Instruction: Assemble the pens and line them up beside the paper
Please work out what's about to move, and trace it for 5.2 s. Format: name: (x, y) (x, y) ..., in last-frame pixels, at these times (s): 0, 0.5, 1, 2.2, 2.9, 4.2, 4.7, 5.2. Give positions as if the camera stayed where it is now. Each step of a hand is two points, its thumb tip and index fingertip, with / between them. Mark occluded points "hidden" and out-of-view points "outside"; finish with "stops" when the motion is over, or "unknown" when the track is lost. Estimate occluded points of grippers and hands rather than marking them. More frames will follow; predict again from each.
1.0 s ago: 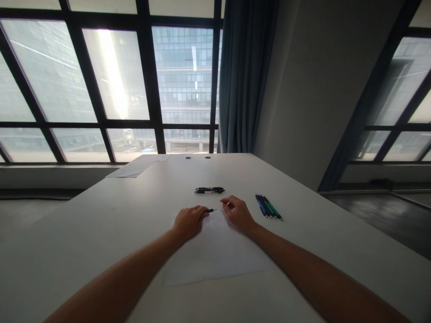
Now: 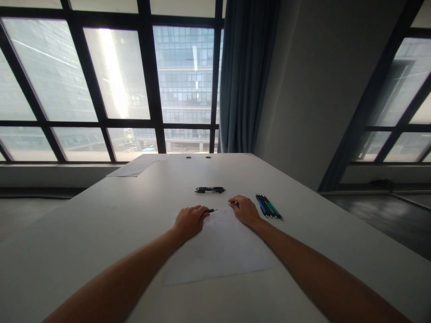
white pen with black clicker: (199, 211) (199, 211) (196, 211) (188, 214) (191, 209) stops
black pen grip sleeve: (211, 210) (211, 210) (212, 210) (223, 209) hidden hidden hidden hidden
right hand: (232, 204)/(228, 203) (228, 203)/(222, 201) (217, 212)/(215, 212) (221, 210)/(219, 210) (224, 207)/(223, 208) (221, 208)/(221, 209) (223, 207)/(223, 207) (228, 206)/(228, 206)

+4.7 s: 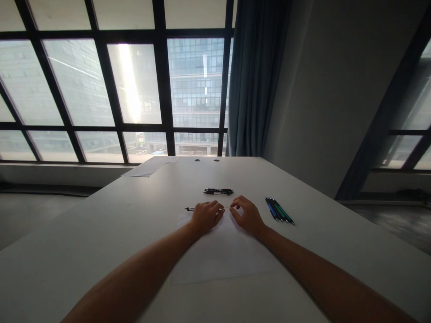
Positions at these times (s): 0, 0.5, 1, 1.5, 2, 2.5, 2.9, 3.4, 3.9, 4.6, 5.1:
white pen with black clicker: (203, 209) (202, 209) (202, 204) (202, 205) (200, 205) (201, 204) (199, 205) (197, 204) (202, 203) (211, 204) (204, 202)
thin ink refill: hidden hidden hidden (224, 210) (227, 204) (228, 203) (227, 204) (231, 204) (230, 210) stops
black pen grip sleeve: hidden hidden hidden hidden hidden hidden hidden hidden hidden (229, 204) (216, 204)
left hand: (223, 210)/(222, 210) (219, 213)/(221, 211) (220, 210)/(220, 209) (222, 210)/(218, 209) (218, 206)/(218, 206) (219, 208)/(218, 208) (218, 206)/(216, 207) (208, 209)/(215, 199) (209, 213)/(223, 196) (221, 207)/(221, 206) (200, 202)/(211, 201)
right hand: (232, 208)/(232, 208) (236, 207)/(237, 208) (238, 203)/(234, 203) (228, 209)/(227, 210) (237, 203)/(237, 204) (238, 199)/(239, 205) (237, 202)/(237, 205) (240, 205)/(240, 207) (242, 206)/(239, 208) (235, 204)/(233, 204) (234, 207)/(233, 205)

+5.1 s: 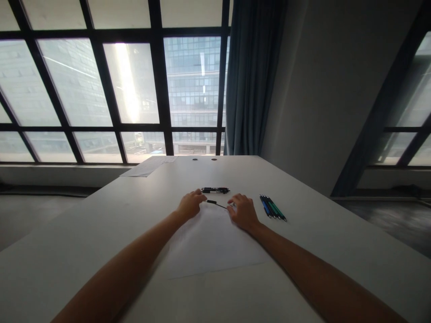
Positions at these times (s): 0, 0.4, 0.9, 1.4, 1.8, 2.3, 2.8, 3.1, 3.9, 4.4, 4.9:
white pen with black clicker: (200, 200) (196, 205) (198, 207) (196, 205) (196, 204) (196, 204) (197, 205) (198, 203) (201, 206) (201, 206) (206, 208)
thin ink refill: (224, 207) (224, 207) (225, 207) (226, 202) (225, 202) (226, 202) (221, 202) (212, 199) (218, 205) (219, 205) hidden
left hand: (197, 201)/(207, 199) (197, 202)/(202, 202) (205, 207)/(205, 207) (202, 204)/(203, 204) (200, 204)/(203, 203) (201, 204)/(204, 203) (203, 204)/(205, 204) (201, 205)/(206, 200) (206, 206)/(211, 204) (207, 206)/(211, 205) (211, 210)/(216, 207)

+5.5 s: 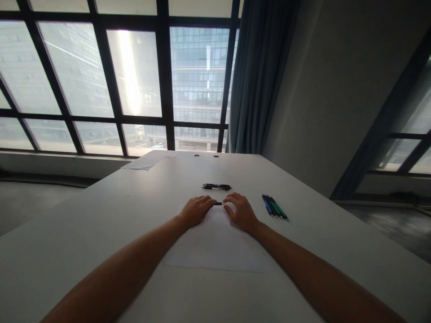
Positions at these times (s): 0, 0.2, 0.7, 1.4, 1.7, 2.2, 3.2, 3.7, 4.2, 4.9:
white pen with black clicker: (207, 204) (206, 203) (206, 203) (206, 204) (207, 204) (208, 204) (210, 204) (211, 206) (214, 202) (223, 205)
small pen tip cone: hidden (235, 201) (234, 201) (224, 204) (223, 203) (223, 202) (223, 205) hidden hidden hidden
left hand: (213, 206)/(217, 203) (212, 205)/(216, 203) (211, 205)/(215, 203) (212, 205)/(216, 203) (212, 206)/(217, 202) (212, 206)/(216, 203) (213, 207)/(216, 204) (214, 208)/(218, 205) (211, 205)/(218, 202) (221, 219)/(226, 210)
right hand: (228, 205)/(225, 203) (239, 201)/(233, 196) (237, 201)/(233, 202) (227, 204)/(224, 204) (226, 203)/(223, 203) (226, 203)/(223, 203) (224, 204)/(223, 205) (224, 204)/(224, 208) (225, 198)/(224, 203) (225, 202)/(224, 190)

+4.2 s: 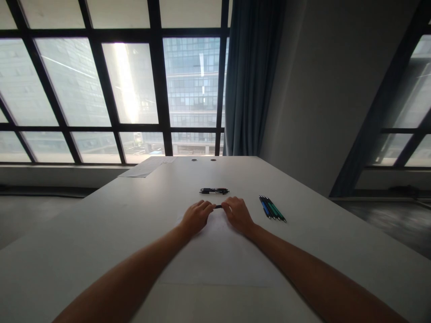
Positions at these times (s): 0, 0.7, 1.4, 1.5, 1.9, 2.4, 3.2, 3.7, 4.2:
white pen with black clicker: (212, 207) (220, 209) (221, 209) (221, 208) (244, 203) (238, 204) (237, 213) (222, 213) (246, 195)
white sheet of paper: (215, 246) (215, 246) (215, 246) (215, 246) (218, 244) (220, 239) (216, 237) stops
left hand: (209, 210)/(215, 207) (219, 224)/(224, 214) (219, 226)/(225, 215) (218, 225)/(224, 215) (216, 222)/(218, 222) (212, 224)/(217, 217) (212, 221)/(216, 215) (220, 230)/(229, 219) (213, 221)/(222, 216)
right hand: (222, 203)/(222, 207) (223, 207)/(221, 195) (223, 208)/(220, 197) (222, 208)/(220, 198) (231, 194)/(229, 197) (225, 211)/(228, 213) (227, 203)/(224, 201) (225, 207)/(221, 197) (245, 185)/(243, 179)

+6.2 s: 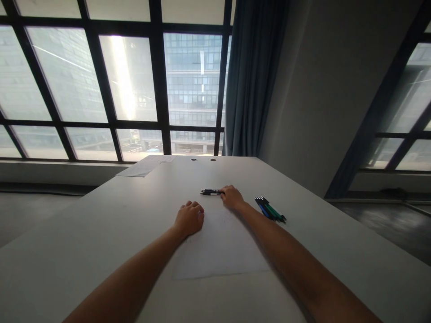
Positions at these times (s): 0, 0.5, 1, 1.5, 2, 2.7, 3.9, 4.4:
white pen with black grip: (214, 192) (215, 197) (218, 196) (212, 206) (214, 208) (216, 208) (210, 211) (208, 205)
left hand: (202, 214)/(204, 214) (202, 214)/(203, 213) (203, 214)/(204, 213) (213, 207)/(215, 203) (210, 211)/(211, 207) (210, 210)/(209, 208) (207, 208)/(212, 200) (213, 211)/(209, 197)
right hand: (222, 194)/(219, 192) (220, 199)/(220, 196) (224, 193)/(222, 193) (216, 213)/(216, 210) (225, 208)/(221, 206) (227, 207)/(225, 204) (214, 232)/(210, 228) (216, 227)/(216, 224)

